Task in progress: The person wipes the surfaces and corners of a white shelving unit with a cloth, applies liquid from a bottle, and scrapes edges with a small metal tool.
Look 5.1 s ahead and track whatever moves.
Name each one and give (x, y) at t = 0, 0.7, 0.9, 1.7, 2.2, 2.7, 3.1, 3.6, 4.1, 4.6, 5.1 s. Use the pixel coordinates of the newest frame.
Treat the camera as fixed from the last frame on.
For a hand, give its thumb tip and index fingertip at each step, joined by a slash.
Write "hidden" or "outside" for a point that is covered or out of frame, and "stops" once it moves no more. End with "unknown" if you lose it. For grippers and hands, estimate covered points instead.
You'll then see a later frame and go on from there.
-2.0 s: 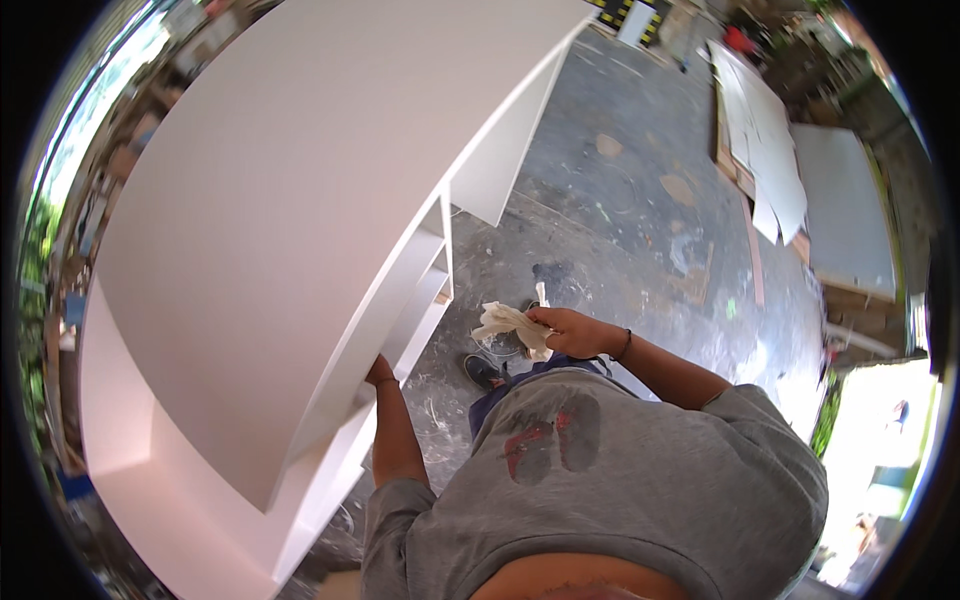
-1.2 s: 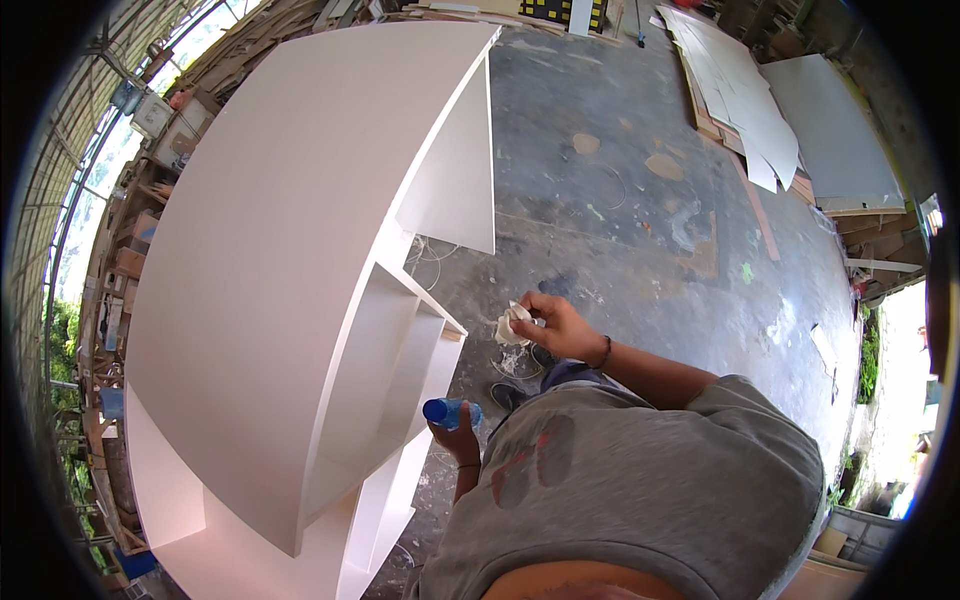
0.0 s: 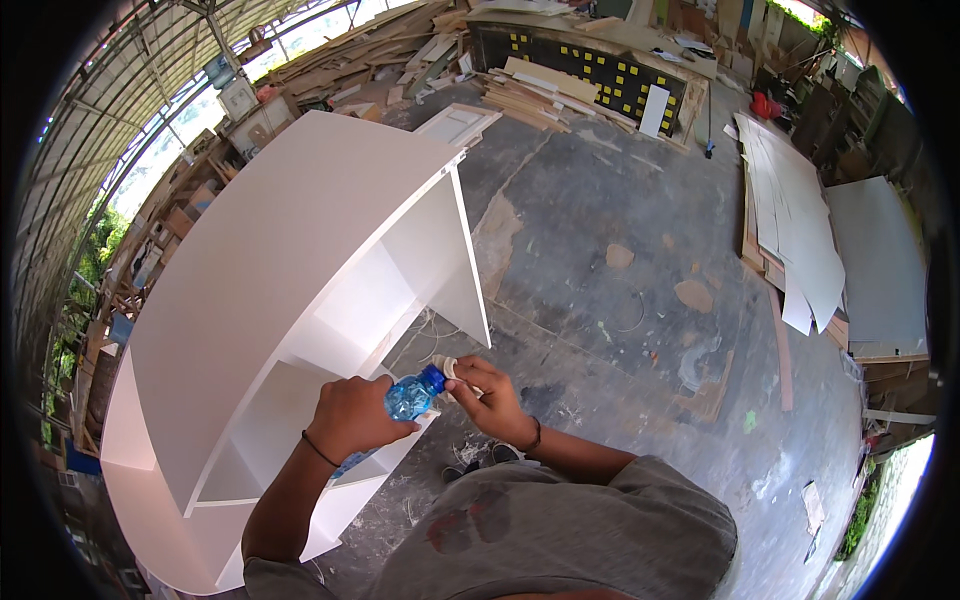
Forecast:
white cloth rag: (447, 369) (475, 355) (475, 353) (467, 341) (489, 367) (505, 369) (481, 352) (337, 255) (297, 350) (287, 369) (287, 371)
blue-capped plastic bottle: (393, 408) (410, 391) (409, 388) (407, 368) (228, 253) (179, 278) (187, 298) stops
left hand: (414, 430)/(382, 400) (438, 409)/(402, 379) (436, 407)/(401, 376) (426, 386)/(397, 352) (206, 229)/(207, 225) (185, 251)/(170, 253) (191, 317)/(155, 311) (187, 404)/(167, 395) (192, 377)/(176, 347) unknown
right hand: (448, 385)/(445, 373) (475, 361)/(473, 351) (479, 353)/(471, 345) (475, 347)/(461, 336) (499, 354)/(482, 352) (518, 350)/(507, 350) (496, 323)/(485, 320) (327, 290)/(332, 254) (276, 394)/(283, 353) (269, 394)/(282, 359) (285, 387)/(281, 376)

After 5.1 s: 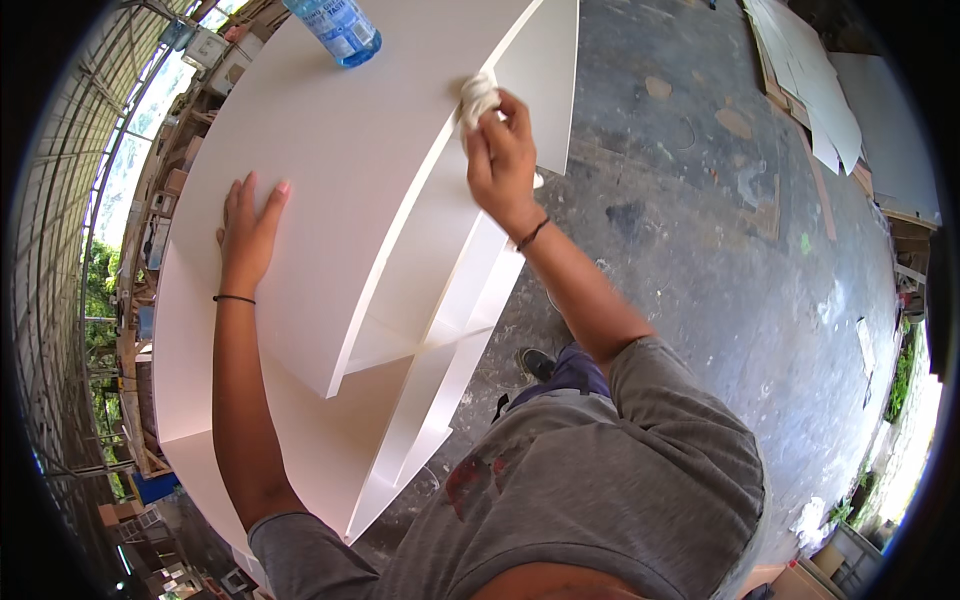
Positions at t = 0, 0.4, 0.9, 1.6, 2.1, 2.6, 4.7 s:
white cloth rag: (478, 100) (483, 88) (428, 191) (415, 246) (386, 319) (368, 332) (470, 125)
right hand: (472, 127)/(468, 111) (474, 128)/(470, 118) (419, 249)/(409, 222) (408, 300)/(387, 269) (396, 356)/(387, 354) (386, 384)/(382, 374) (471, 95)/(468, 84)

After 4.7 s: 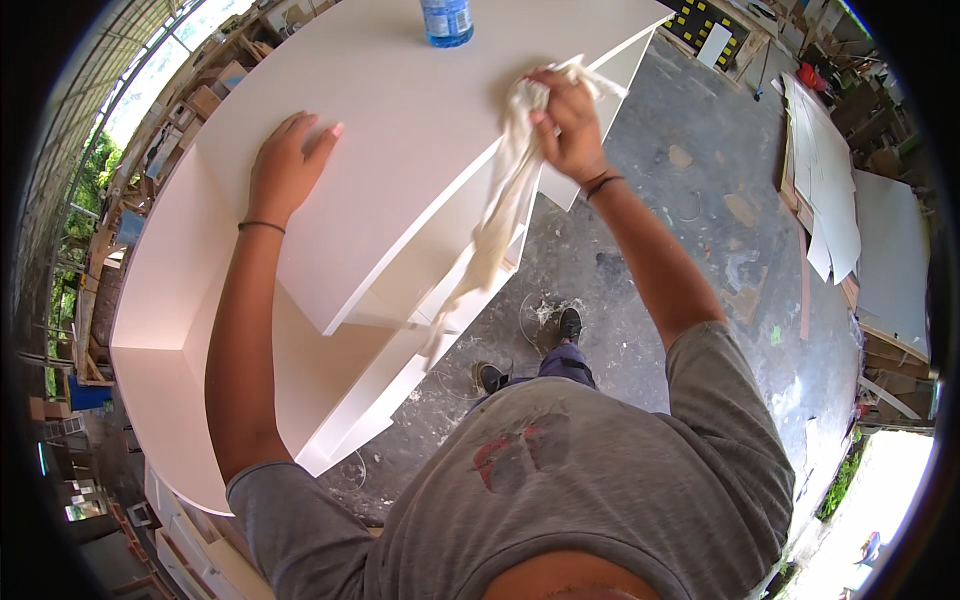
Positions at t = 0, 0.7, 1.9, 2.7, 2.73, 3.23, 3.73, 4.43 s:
white cloth rag: (521, 135) (607, 65) (657, 61) (589, 64) (591, 63) outside (636, 41) (613, 60)
left hand: (332, 131)/(310, 118) (484, 151)/(482, 97) (587, 67)/(590, 37) outside outside outside unknown
right hand: (531, 109)/(531, 100) (633, 42)/(634, 32) (655, 62)/(660, 59) (593, 56)/(593, 40) (592, 47)/(594, 33) (619, 17)/(611, 7) (659, 10)/(650, 3) (634, 34)/(619, 17)

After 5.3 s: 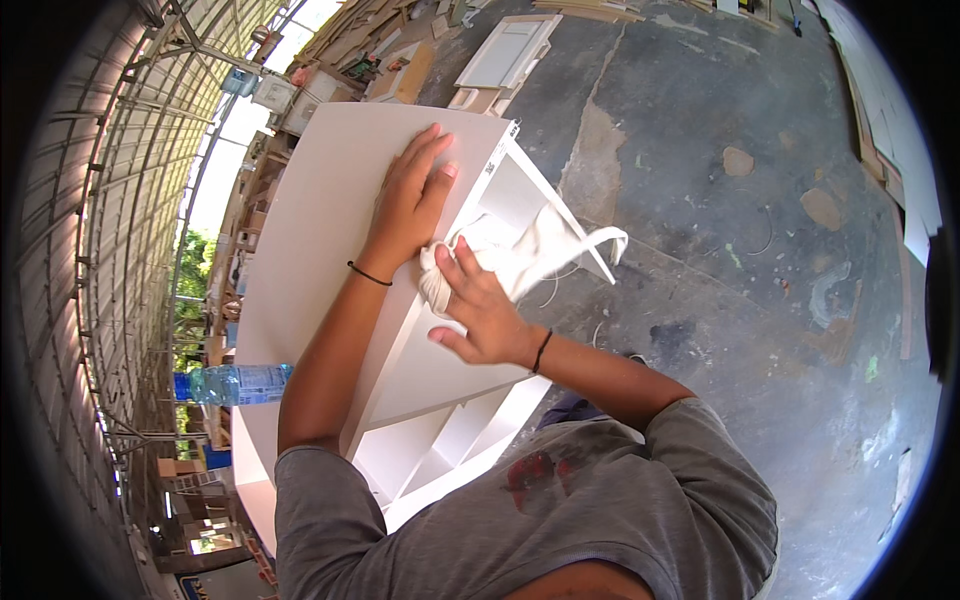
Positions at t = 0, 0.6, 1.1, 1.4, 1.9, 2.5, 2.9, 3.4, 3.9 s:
white cloth rag: (487, 255) (504, 187) (489, 255) (494, 260) (495, 236) (497, 251) (479, 267) (518, 192) (507, 215)
left hand: (445, 173)/(445, 140) (459, 166)/(461, 132) (457, 165)/(462, 133) (453, 164)/(461, 134) (454, 160)/(463, 132) (456, 155)/(465, 128) stops
right hand: (436, 310)/(435, 258) (459, 255)/(476, 196) (460, 292)/(464, 233) (450, 317)/(455, 268) (472, 289)/(473, 231) (470, 291)/(475, 228) (466, 317)/(461, 264) (480, 260)/(488, 208) (483, 267)/(492, 205)

